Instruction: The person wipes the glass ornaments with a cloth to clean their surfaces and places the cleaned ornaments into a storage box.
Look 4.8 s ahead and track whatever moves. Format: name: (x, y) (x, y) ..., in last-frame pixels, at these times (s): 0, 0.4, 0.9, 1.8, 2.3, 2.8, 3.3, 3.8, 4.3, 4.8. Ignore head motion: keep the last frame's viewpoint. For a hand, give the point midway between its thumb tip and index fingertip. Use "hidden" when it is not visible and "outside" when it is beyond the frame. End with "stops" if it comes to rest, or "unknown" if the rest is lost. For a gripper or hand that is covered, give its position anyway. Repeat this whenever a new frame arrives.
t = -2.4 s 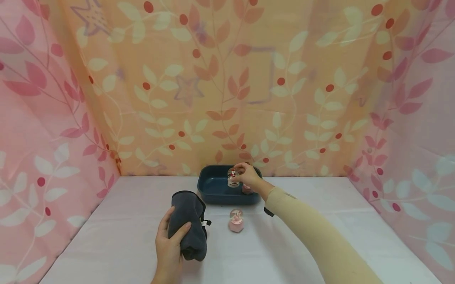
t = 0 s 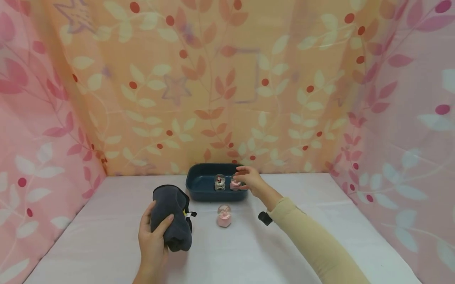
dark gray cleaning cloth: (172, 217) (172, 218) (173, 221) (172, 218) (173, 216) (176, 217) (177, 216) (181, 217) (186, 215) (194, 213)
snow globe with faceted pink base: (224, 216) (224, 216) (224, 216) (225, 216) (224, 216) (225, 216) (229, 214) (231, 207) (227, 208) (218, 212)
left hand: (163, 207) (163, 208) (164, 210) (161, 209) (164, 206) (167, 207) (168, 206) (173, 207) (178, 205) (189, 206)
right hand: (235, 173) (236, 177) (237, 186) (225, 216) (223, 221) (222, 221) (227, 221) (228, 215) (223, 215) (217, 220)

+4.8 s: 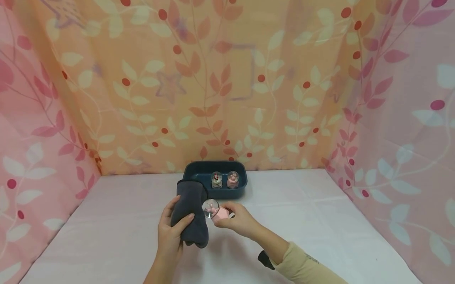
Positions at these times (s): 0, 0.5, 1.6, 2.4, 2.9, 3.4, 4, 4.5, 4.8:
dark gray cleaning cloth: (191, 212) (200, 211) (189, 208) (197, 206) (193, 207) (190, 208) (193, 206) (193, 211) (196, 210)
left hand: (186, 205) (200, 207) (181, 202) (195, 204) (188, 206) (183, 204) (186, 202) (184, 204) (192, 207)
right hand: (214, 218) (209, 222) (212, 208) (209, 207) (212, 209) (217, 206) (212, 197) (209, 204) (208, 210)

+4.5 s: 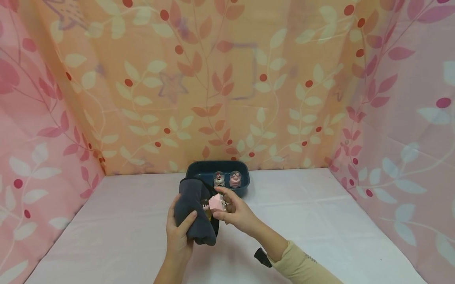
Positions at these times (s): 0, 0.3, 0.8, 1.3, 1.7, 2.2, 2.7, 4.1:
left hand: (186, 203) (194, 207) (191, 206) (185, 204) (196, 209) (187, 203) (191, 207) (190, 197)
right hand: (211, 204) (211, 210) (210, 210) (216, 208) (212, 206) (210, 205) (211, 205) (217, 196)

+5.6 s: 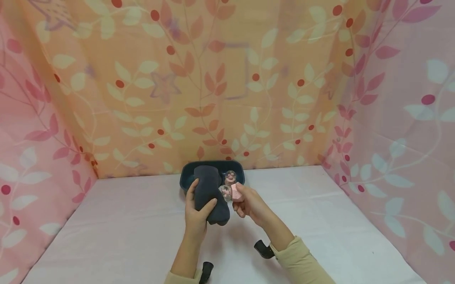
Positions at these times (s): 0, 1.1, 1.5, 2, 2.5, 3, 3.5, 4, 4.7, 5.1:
dark gray cleaning cloth: (210, 195) (207, 199) (205, 201) (204, 198) (211, 203) (205, 204) (206, 205) (208, 206) (202, 206) (206, 203)
snow globe with faceted pink base: (231, 192) (224, 192) (230, 193) (234, 203) (228, 204) (225, 207) stops
left hand: (206, 190) (200, 192) (198, 194) (201, 195) (209, 197) (198, 198) (201, 199) (204, 200) (195, 199) (202, 198)
right hand: (233, 193) (224, 195) (230, 187) (229, 191) (221, 199) (217, 205) (222, 207) (218, 203) (222, 207) (222, 209)

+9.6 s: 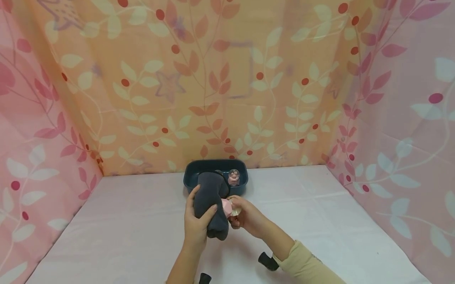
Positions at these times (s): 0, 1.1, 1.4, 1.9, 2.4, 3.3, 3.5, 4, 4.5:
dark gray cleaning cloth: (211, 204) (209, 203) (211, 204) (209, 205) (210, 205) (179, 207) (176, 209) (173, 211) (171, 214)
snow globe with faceted pink base: (230, 207) (231, 199) (229, 199) (229, 201) (228, 200) (216, 177) (212, 173) (204, 169) (199, 175)
left hand: (207, 197) (202, 198) (204, 198) (202, 199) (203, 200) (169, 198) (166, 199) (164, 200) (162, 202)
right hand: (226, 204) (232, 190) (229, 192) (229, 190) (227, 191) (215, 171) (210, 167) (200, 165) (196, 173)

